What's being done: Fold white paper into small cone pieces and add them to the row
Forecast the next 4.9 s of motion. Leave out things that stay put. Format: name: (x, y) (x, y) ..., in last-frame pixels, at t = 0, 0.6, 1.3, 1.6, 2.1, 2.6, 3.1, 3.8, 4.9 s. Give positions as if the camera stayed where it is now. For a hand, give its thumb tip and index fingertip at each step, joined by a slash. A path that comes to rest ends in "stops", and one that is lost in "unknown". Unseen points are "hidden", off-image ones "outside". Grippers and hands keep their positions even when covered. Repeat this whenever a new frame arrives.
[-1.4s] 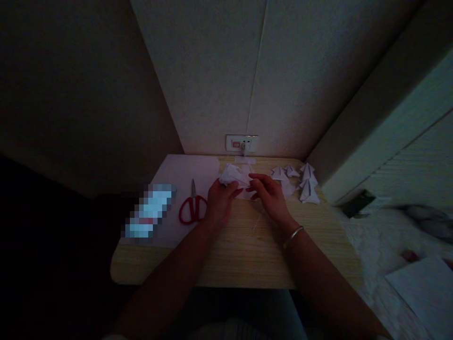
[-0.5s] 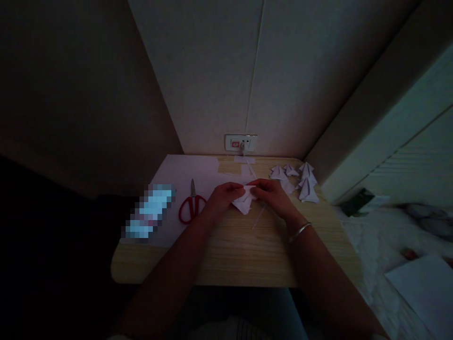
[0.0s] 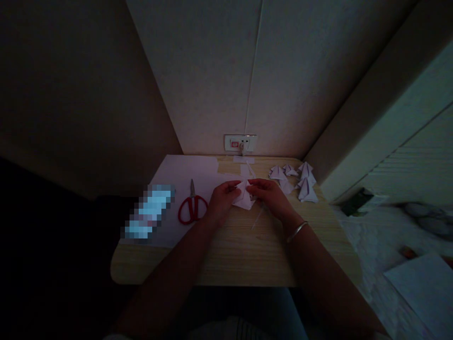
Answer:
folded white paper cone: (243, 195) (242, 197) (244, 201) (242, 202) (243, 205) (242, 198) (232, 189) (240, 181) (241, 175)
left hand: (244, 191)/(241, 183) (244, 188)/(242, 188) (246, 189)/(244, 192) (243, 187)/(241, 187) (245, 190)/(241, 192) (242, 187)/(241, 189) (232, 180)/(226, 176) (243, 186)/(241, 180) (240, 184)/(238, 183)
right hand: (247, 188)/(246, 184) (245, 191)/(243, 186) (246, 189)/(248, 192) (245, 189)/(245, 194) (243, 192)/(249, 199) (244, 187)/(245, 192) (240, 199)/(236, 197) (253, 186)/(247, 183) (247, 184)/(247, 184)

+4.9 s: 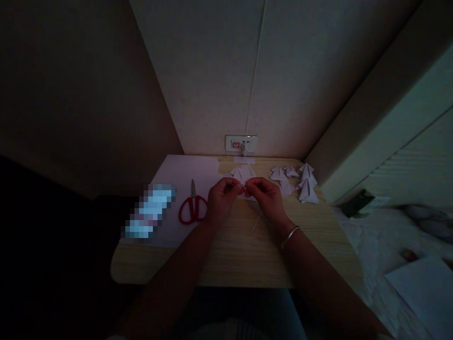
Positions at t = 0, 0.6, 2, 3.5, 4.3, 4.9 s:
left hand: (241, 184)/(239, 184) (241, 187)/(237, 188) (241, 187)/(224, 183) (241, 184)/(234, 180) (239, 183)/(231, 182) (240, 185)/(232, 179)
right hand: (248, 184)/(247, 185) (245, 187)/(247, 188) (247, 187)/(258, 177) (246, 186)/(251, 174) stops

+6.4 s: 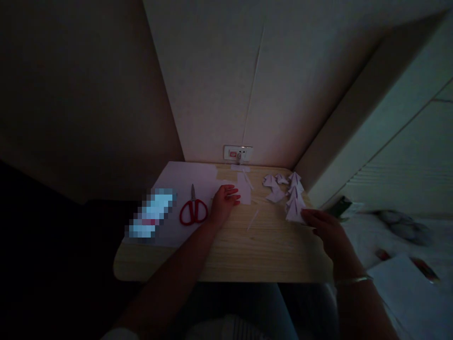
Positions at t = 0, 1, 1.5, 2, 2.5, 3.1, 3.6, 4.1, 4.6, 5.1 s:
folded white paper cone: (296, 210) (298, 219) stops
red-handled scissors: (193, 208) (193, 208) (190, 210) (215, 237) stops
rectangular white paper strip: (242, 194) (242, 194) (242, 194) (242, 194) (229, 194) (229, 200) (226, 201) (229, 212) (228, 219) (226, 216)
left hand: (237, 196)/(234, 188) (215, 208)/(219, 204) (189, 235)/(194, 233) (190, 236)/(195, 234) (193, 226)/(196, 220) (196, 180)/(191, 177) (219, 179)/(219, 178) (220, 182)/(229, 179) (217, 180)/(223, 176) (222, 184)/(223, 174)
right hand: (304, 213)/(300, 214) (223, 227)/(219, 224) (191, 221)/(194, 216) (219, 227)/(223, 227) (227, 203)/(227, 200) (225, 199)/(234, 182) (229, 195)/(230, 195) (232, 192)/(228, 188) (228, 204)/(218, 192) (233, 190)/(226, 190)

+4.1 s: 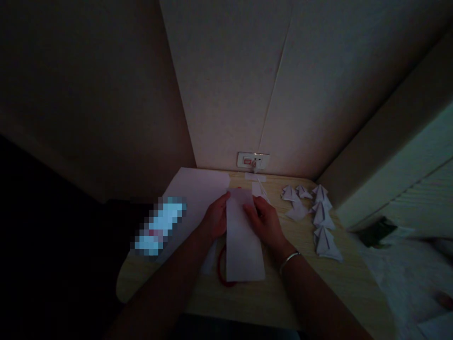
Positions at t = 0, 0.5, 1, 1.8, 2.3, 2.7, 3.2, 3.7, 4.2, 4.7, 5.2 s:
rectangular white paper strip: (243, 236) (243, 246) (241, 244) (240, 234) (244, 243) (243, 245) (243, 248) stops
left hand: (232, 193)/(243, 190) (229, 191)/(236, 187) (235, 196)/(236, 185) (246, 203)/(248, 205) (254, 215)/(258, 207) (255, 217)/(260, 206) (256, 218)/(262, 210) (257, 218)/(260, 215) (258, 220)/(261, 221) (259, 221)/(259, 224) (258, 221)/(258, 225)
right hand: (246, 206)/(241, 200) (241, 219)/(230, 206) (248, 206)/(239, 204) (252, 200)/(250, 204) (262, 196)/(257, 197) (263, 196)/(260, 200) (264, 196)/(263, 200) (265, 196)/(265, 201) stops

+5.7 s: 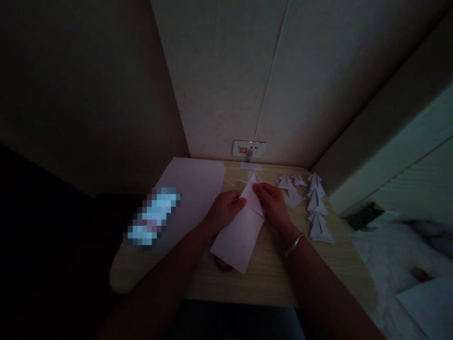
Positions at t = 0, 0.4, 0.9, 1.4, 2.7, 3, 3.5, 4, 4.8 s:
rectangular white paper strip: (241, 229) (241, 228) (238, 224) (240, 218) (242, 209) (246, 202) (245, 201) (247, 200) (247, 208)
left hand: (247, 200)/(248, 202) (247, 197)/(246, 203) (241, 193)/(240, 200) (241, 196)/(238, 197) (242, 197)/(238, 182) (240, 191)/(242, 180) (239, 191)/(237, 178) (241, 193)/(240, 181) (242, 195)/(242, 192)
right hand: (254, 186)/(255, 194) (252, 186)/(253, 195) (247, 191)/(249, 200) (247, 193)/(250, 201) (252, 190)/(248, 188) (258, 184)/(254, 185) (258, 185)/(253, 182) (261, 184)/(258, 179) (258, 186)/(253, 187)

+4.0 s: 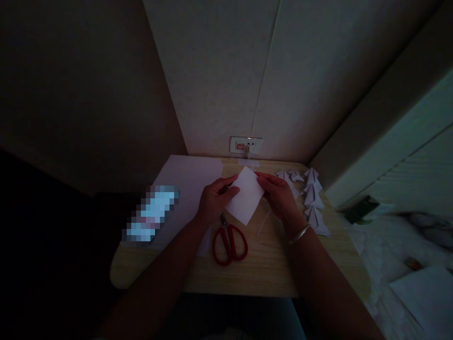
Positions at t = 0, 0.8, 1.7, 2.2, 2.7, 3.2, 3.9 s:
rectangular white paper strip: (245, 195) (245, 203) (250, 218) (242, 200) (225, 183) (228, 184) (239, 185)
left hand: (239, 189)/(237, 177) (239, 191)/(240, 187) (245, 203)/(247, 194) (234, 184)/(232, 181) (216, 177)/(214, 178) (221, 180)/(220, 177) (230, 181)/(230, 177)
right hand: (258, 179)/(255, 175) (255, 181)/(251, 182) (250, 186)/(247, 189) (247, 191)/(245, 176) (242, 205)/(228, 186) (241, 202)/(231, 194) (250, 184)/(250, 188)

